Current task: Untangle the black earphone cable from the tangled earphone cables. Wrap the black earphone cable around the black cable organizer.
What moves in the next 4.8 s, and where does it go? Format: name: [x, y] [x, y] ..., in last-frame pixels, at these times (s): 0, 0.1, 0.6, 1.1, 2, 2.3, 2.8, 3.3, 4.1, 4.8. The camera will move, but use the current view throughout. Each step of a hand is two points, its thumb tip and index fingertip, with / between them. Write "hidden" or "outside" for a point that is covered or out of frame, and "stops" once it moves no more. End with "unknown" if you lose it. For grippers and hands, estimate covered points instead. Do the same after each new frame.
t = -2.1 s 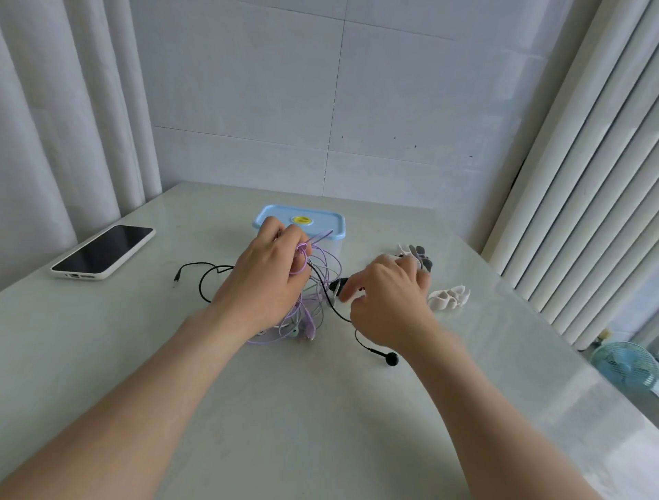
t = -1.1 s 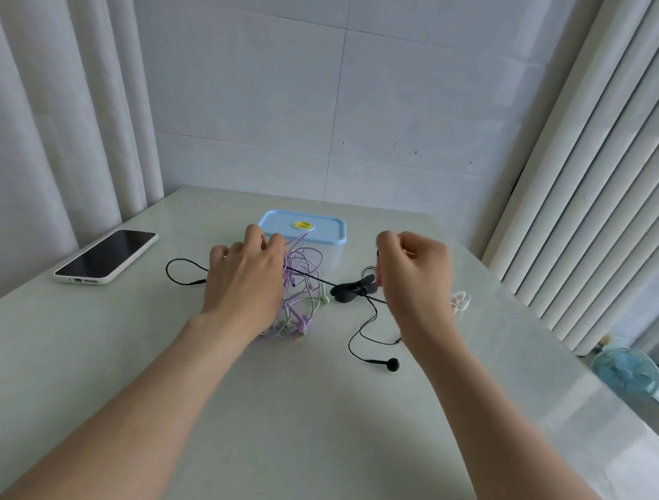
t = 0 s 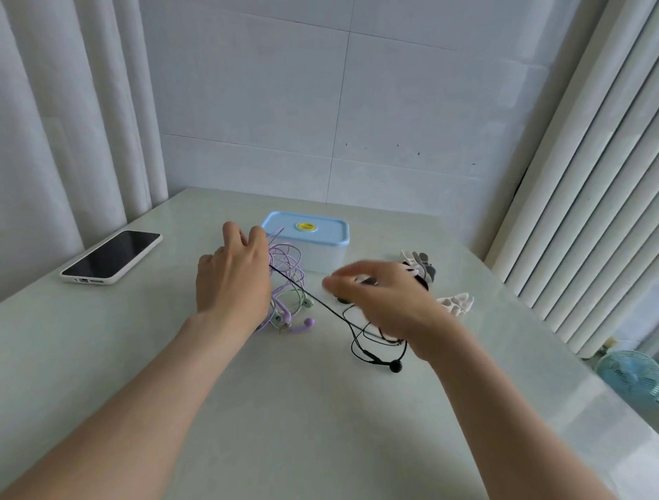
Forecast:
black earphone cable: [360, 332] [365, 349] [374, 306] [368, 310] [375, 325] [379, 330] [387, 326] [384, 327] [369, 330] [369, 330]
black cable organizer: [355, 290] [355, 290] [355, 290] [355, 290] [355, 290] [355, 290] [355, 290] [369, 273] [343, 258] [345, 258]
tangled purple earphone bundle: [283, 283] [283, 284] [272, 282] [235, 281] stops
left hand: [239, 275]/[253, 248] [239, 273]/[253, 248] [229, 279]/[242, 235] [346, 275]/[343, 240] [333, 280]/[347, 276] [345, 279]/[352, 253] [329, 278]/[356, 278] [356, 282]/[348, 290] [359, 267]/[347, 257] [338, 255]/[351, 264]
right hand: [325, 278]/[331, 281] [304, 320]/[312, 333] [392, 248]/[396, 267] [373, 246]/[367, 269] [396, 277]/[363, 279] [351, 263]/[352, 274] [416, 246]/[411, 270] [388, 247]/[380, 262] [366, 251]/[363, 262] [365, 264]/[349, 263]

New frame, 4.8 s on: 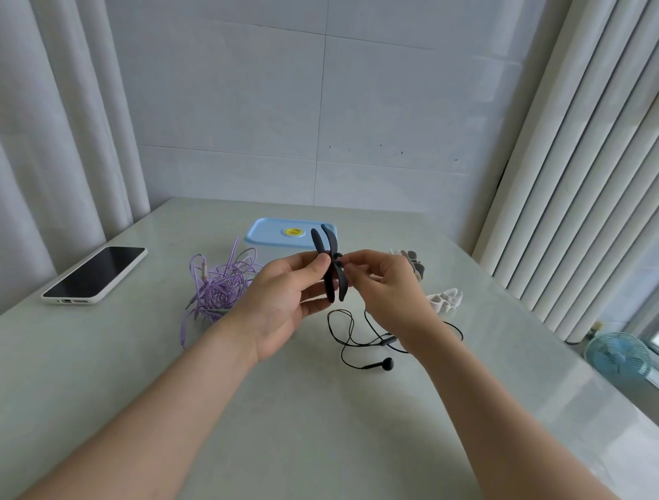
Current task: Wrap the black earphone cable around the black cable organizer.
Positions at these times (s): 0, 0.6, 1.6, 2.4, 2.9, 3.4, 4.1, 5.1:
black earphone cable: [360, 332] [354, 339] [362, 331] [360, 336] [351, 341] [362, 332] [351, 343] [353, 333]
black cable organizer: [332, 263] [307, 261] [340, 279] [336, 270] [304, 251] [344, 291] [312, 256] [336, 258]
left hand: [325, 260]/[339, 268] [312, 247]/[311, 257] [328, 282]/[341, 284] [327, 268]/[340, 266] [298, 244]/[305, 245] [338, 293]/[348, 288] [306, 248]/[315, 252] [327, 258]/[339, 251]
right hand: [353, 267]/[337, 266] [330, 299]/[325, 305] [358, 251]/[361, 266] [354, 273]/[356, 295] [325, 296]/[317, 311] [376, 245]/[372, 252] [328, 300]/[321, 311] [374, 246]/[377, 268]

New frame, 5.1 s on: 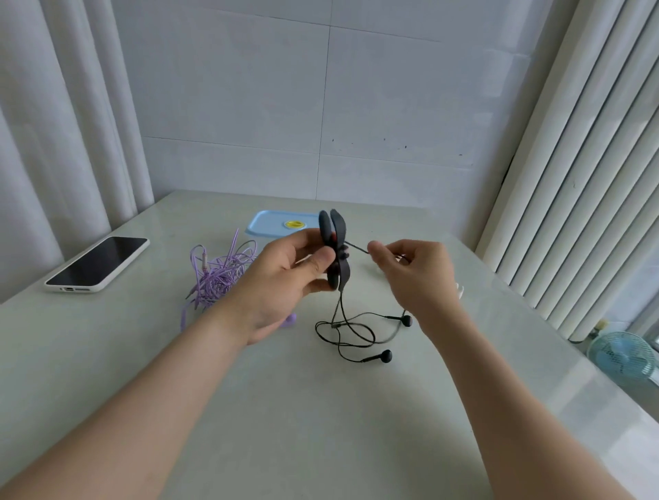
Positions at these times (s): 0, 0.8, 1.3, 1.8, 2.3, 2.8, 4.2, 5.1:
black earphone cable: [352, 325] [341, 335] [343, 339] [363, 356] [372, 339] [375, 352] [366, 358] [399, 371]
black cable organizer: [336, 249] [335, 275] [325, 243] [325, 260] [343, 280] [325, 251] [314, 244] [331, 251]
left hand: [326, 249]/[339, 242] [330, 274]/[339, 271] [318, 243]/[323, 237] [324, 252]/[325, 253] [333, 283]/[346, 277] [317, 248]/[328, 251] [313, 233]/[317, 239] [327, 252]/[332, 250]
right hand: [375, 238]/[377, 261] [370, 232]/[365, 245] [347, 273]/[339, 294] [355, 256]/[342, 276] [370, 235]/[372, 258] [354, 274]/[354, 295] [331, 289]/[316, 304] [360, 272]/[352, 295]

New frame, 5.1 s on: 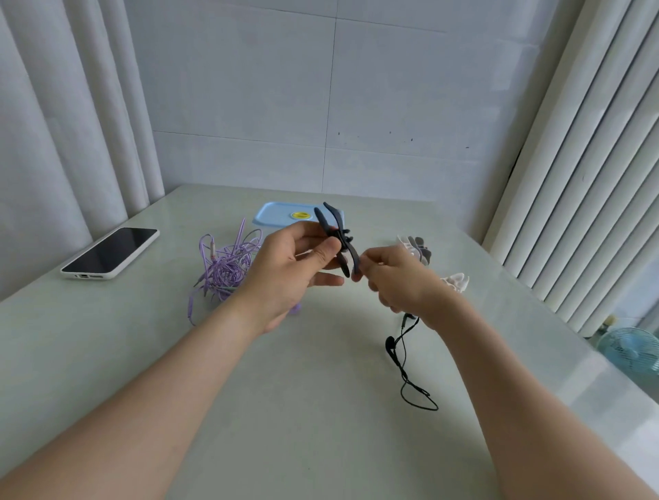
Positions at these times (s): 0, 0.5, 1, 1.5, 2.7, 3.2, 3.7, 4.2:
black earphone cable: [404, 356] [405, 358] [392, 302] [385, 322] [392, 323] [347, 253] [347, 243] [322, 254]
black cable organizer: [338, 238] [327, 261] [354, 259] [316, 235] [313, 234] [328, 265] [343, 236] [313, 248]
left hand: [333, 239]/[338, 238] [332, 255]/[324, 257] [347, 258]/[354, 258] [315, 225]/[317, 231] [305, 224]/[316, 237] [329, 256]/[327, 257] [333, 235]/[342, 236] [316, 235]/[308, 238]
right hand: [365, 261]/[357, 283] [345, 267]/[340, 291] [377, 220]/[383, 240] [332, 276]/[330, 297] [337, 272]/[343, 297] [373, 224]/[373, 252] [361, 251]/[362, 279] [347, 259]/[340, 277]

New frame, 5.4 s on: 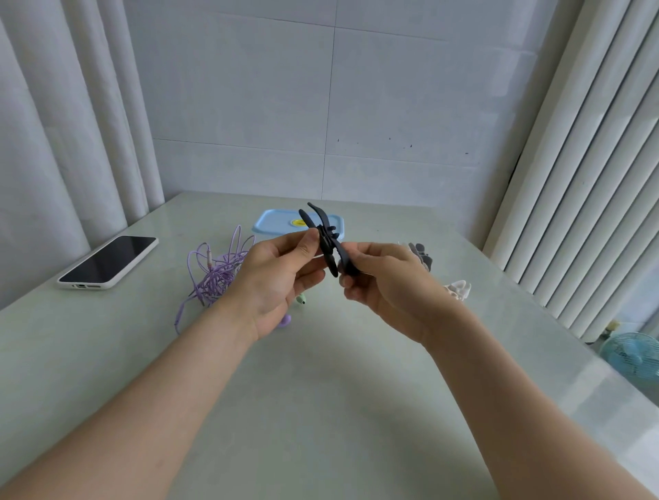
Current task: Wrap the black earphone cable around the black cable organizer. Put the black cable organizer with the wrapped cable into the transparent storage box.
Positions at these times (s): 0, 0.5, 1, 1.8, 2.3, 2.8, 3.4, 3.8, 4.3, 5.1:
black earphone cable: [332, 245] [327, 239] [327, 239] [350, 270] [329, 248] [297, 237] [305, 222] [375, 197] [340, 197] [288, 197]
black cable organizer: [326, 238] [319, 233] [319, 230] [350, 270] [329, 249] [297, 238] [305, 223] [376, 197] [391, 201] [289, 198]
blue box lid: [299, 223] [299, 223] [299, 223] [299, 223] [299, 223] [301, 220] [288, 221] [355, 215] [368, 231] [351, 236]
left hand: [315, 235]/[328, 240] [306, 229]/[323, 229] [315, 220]/[308, 232] [302, 297]/[306, 287] [258, 260]/[272, 237] [272, 263]/[252, 222] [293, 263]/[250, 220] [291, 259]/[270, 248] [291, 259]/[265, 250] [290, 257]/[256, 244]
right hand: [351, 261]/[334, 263] [352, 248]/[339, 254] [354, 240]/[335, 267] [348, 281]/[345, 258] [336, 255]/[334, 239] [314, 239]/[309, 230] [291, 236]/[306, 235] [387, 197]/[389, 205] [399, 219]/[405, 214] [300, 213]/[300, 197]

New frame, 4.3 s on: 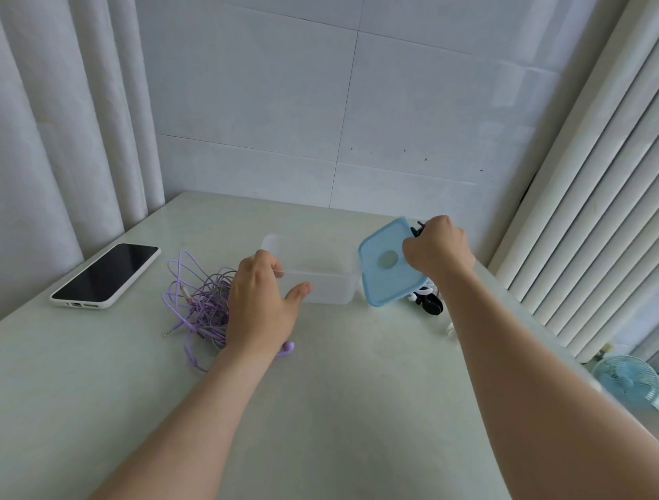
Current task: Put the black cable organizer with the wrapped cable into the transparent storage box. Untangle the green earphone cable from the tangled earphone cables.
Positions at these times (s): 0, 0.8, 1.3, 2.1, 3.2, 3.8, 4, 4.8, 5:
black earphone cable: [366, 225] [309, 220] [274, 262] [274, 256] stops
black cable organizer: [417, 230] [309, 220] [274, 262] stops
tangled purple earphone bundle: [210, 307] [210, 307] [210, 307] [210, 307] [289, 339] [303, 338] [308, 334] [316, 321] [315, 320]
blue box lid: [391, 261] [380, 274] stops
pale green earphone cable: hidden hidden hidden hidden [322, 330] [337, 331] [340, 322] [380, 273] [382, 275]
left hand: [306, 284]/[279, 274] [306, 284]/[271, 269] [298, 286]/[264, 257] [312, 292]/[301, 275] [245, 283]/[271, 280] [277, 299]/[305, 288] [285, 288]/[299, 290] [290, 305]/[325, 271] [342, 316]/[329, 288]
right hand: [421, 246]/[428, 242] [318, 236]/[318, 217] [296, 242]/[297, 256] [367, 311]/[368, 304] [344, 332]/[347, 334] [351, 324]/[349, 343] [356, 310]/[344, 321] [436, 237]/[426, 253] [456, 231]/[435, 250]

